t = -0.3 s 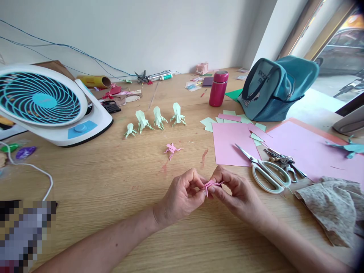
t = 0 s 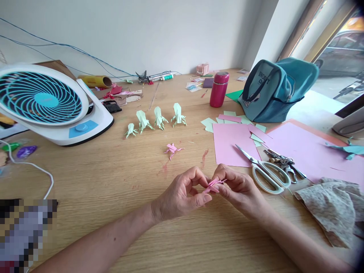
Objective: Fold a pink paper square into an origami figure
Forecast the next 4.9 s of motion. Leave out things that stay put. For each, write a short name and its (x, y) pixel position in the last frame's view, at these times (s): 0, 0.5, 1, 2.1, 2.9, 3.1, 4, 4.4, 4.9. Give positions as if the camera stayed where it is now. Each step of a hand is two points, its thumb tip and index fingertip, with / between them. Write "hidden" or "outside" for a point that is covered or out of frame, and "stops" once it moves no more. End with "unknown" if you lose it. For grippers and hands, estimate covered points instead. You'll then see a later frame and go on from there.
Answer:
pink origami body piece: (213, 184) (212, 186) (210, 180) (204, 184) (204, 187) (204, 187) (205, 182) (203, 180) (204, 185)
left hand: (215, 196)/(206, 191) (214, 192)/(202, 189) (213, 185)/(213, 183) (211, 181)/(210, 183) (210, 180)/(209, 183) (211, 179)/(211, 184) (214, 187)/(208, 187) (208, 182)/(207, 183) (212, 188)/(212, 190)
right hand: (212, 185)/(211, 190) (215, 183)/(212, 172) (211, 183)/(213, 187) (212, 182)/(210, 177) (216, 178)/(214, 181) (215, 178)/(214, 181) (212, 182)/(215, 187) (216, 182)/(211, 185) (210, 185)/(214, 192)

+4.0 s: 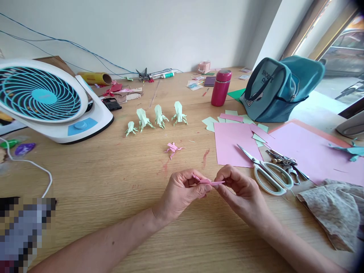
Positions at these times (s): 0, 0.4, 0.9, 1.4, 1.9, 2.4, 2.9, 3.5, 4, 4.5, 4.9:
pink origami body piece: (206, 182) (204, 180) (205, 185) (204, 190) (205, 188) (204, 189) (204, 189) (203, 186) (202, 186) (202, 186) (202, 182)
left hand: (216, 188)/(209, 187) (210, 183)/(209, 183) (213, 189)/(213, 191) (211, 192)/(214, 193) (213, 192)/(214, 193) (214, 194)/(214, 194) (214, 193)/(214, 195) (213, 191)/(212, 193) (214, 191)/(211, 194) (213, 190)/(210, 194) (211, 186)/(207, 190)
right hand: (214, 182)/(217, 188) (218, 182)/(212, 185) (212, 186)/(216, 193) (212, 189)/(214, 194) (213, 196)/(216, 194) (214, 198)/(216, 191) (213, 194)/(216, 193) (208, 192)/(216, 187) (209, 193)/(216, 187) (213, 188)/(219, 190) (213, 189)/(213, 184)

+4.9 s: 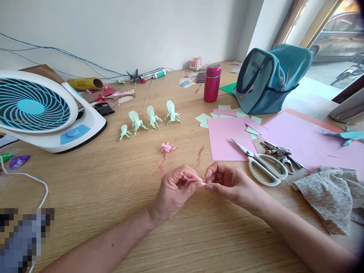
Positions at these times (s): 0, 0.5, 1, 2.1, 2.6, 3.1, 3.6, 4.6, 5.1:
pink origami body piece: (195, 180) (194, 182) (197, 184) (198, 187) (197, 188) (196, 187) (196, 188) (198, 187) (198, 191)
left hand: (204, 183)/(200, 188) (206, 186)/(203, 189) (205, 188)/(206, 185) (202, 185)/(204, 190) (200, 184)/(201, 193) (198, 183)/(198, 192) (194, 184)/(196, 194) (202, 183)/(201, 186) (201, 182)/(194, 188)
right hand: (205, 186)/(206, 181) (203, 184)/(209, 188) (204, 186)/(212, 190) (203, 185)/(210, 190) (203, 187)/(208, 191) (205, 181)/(209, 186) (204, 188)/(204, 191) (199, 191)/(206, 198) (198, 194)/(204, 200)

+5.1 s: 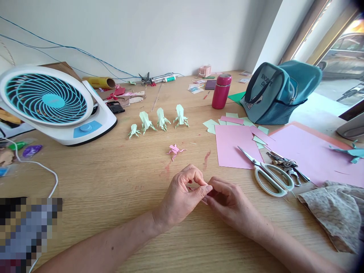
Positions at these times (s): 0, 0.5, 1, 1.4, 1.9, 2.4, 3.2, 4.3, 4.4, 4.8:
pink origami body piece: (205, 194) (206, 194) (206, 193) (207, 188) (209, 179) (211, 180) (204, 173) (203, 172) (203, 172) (204, 175)
left hand: (210, 185)/(203, 190) (212, 183)/(205, 190) (212, 183)/(205, 192) (215, 185)/(214, 184) (210, 178)/(206, 181) (212, 179)/(207, 182) (205, 172)/(201, 178) (204, 170)/(200, 177) (204, 170)/(200, 177) (205, 174)/(199, 182)
right hand: (205, 197)/(210, 204) (207, 196)/(210, 203) (206, 194)/(211, 202) (204, 188)/(209, 194) (209, 181)/(208, 186) (211, 179)/(213, 183) (205, 189)/(206, 183) (207, 185)/(209, 190) (206, 186)/(208, 190) (203, 191)/(209, 193)

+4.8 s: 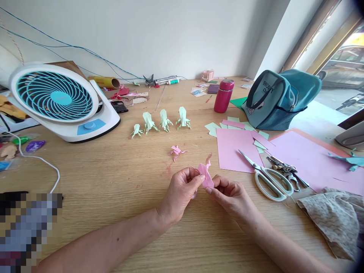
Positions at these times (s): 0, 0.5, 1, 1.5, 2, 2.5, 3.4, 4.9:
pink origami body piece: (206, 176) (207, 178) (210, 179) (206, 174) (205, 172) (204, 170) (204, 166) (214, 171)
left hand: (206, 175)/(201, 183) (209, 176)/(203, 184) (214, 177)/(206, 184) (207, 172)/(202, 179) (207, 171)/(201, 177) (207, 172)/(202, 176) (208, 171)/(206, 172) (177, 148)/(181, 141)
right hand: (205, 191)/(210, 194) (212, 180)/(213, 188) (214, 181)/(214, 190) (212, 183)/(212, 185) (211, 183)/(211, 183) (211, 183)/(212, 181) (218, 177)/(217, 180) (215, 176)/(214, 175)

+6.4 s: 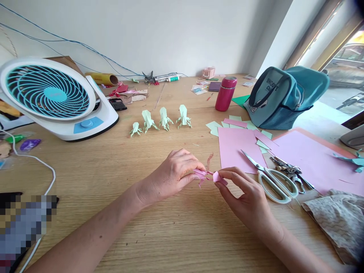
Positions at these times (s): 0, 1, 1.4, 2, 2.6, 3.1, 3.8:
pink origami body piece: (218, 177) (217, 178) (215, 180) (220, 182) (222, 180) (223, 180) (224, 187)
small pink origami piece with legs: (201, 175) (201, 176) (203, 176) (204, 178) (205, 175) (205, 174) (209, 182)
left hand: (204, 176)/(206, 175) (205, 176)/(207, 176) (207, 178)/(211, 174) (211, 181)/(215, 178) (208, 178)/(213, 174) (206, 176)/(211, 172) (214, 184)/(215, 182)
right hand: (219, 182)/(215, 179) (218, 183)/(215, 180) (216, 184)/(211, 177) (216, 185)/(212, 179) (219, 184)/(214, 178) (219, 183)/(214, 176) (217, 187)/(217, 187)

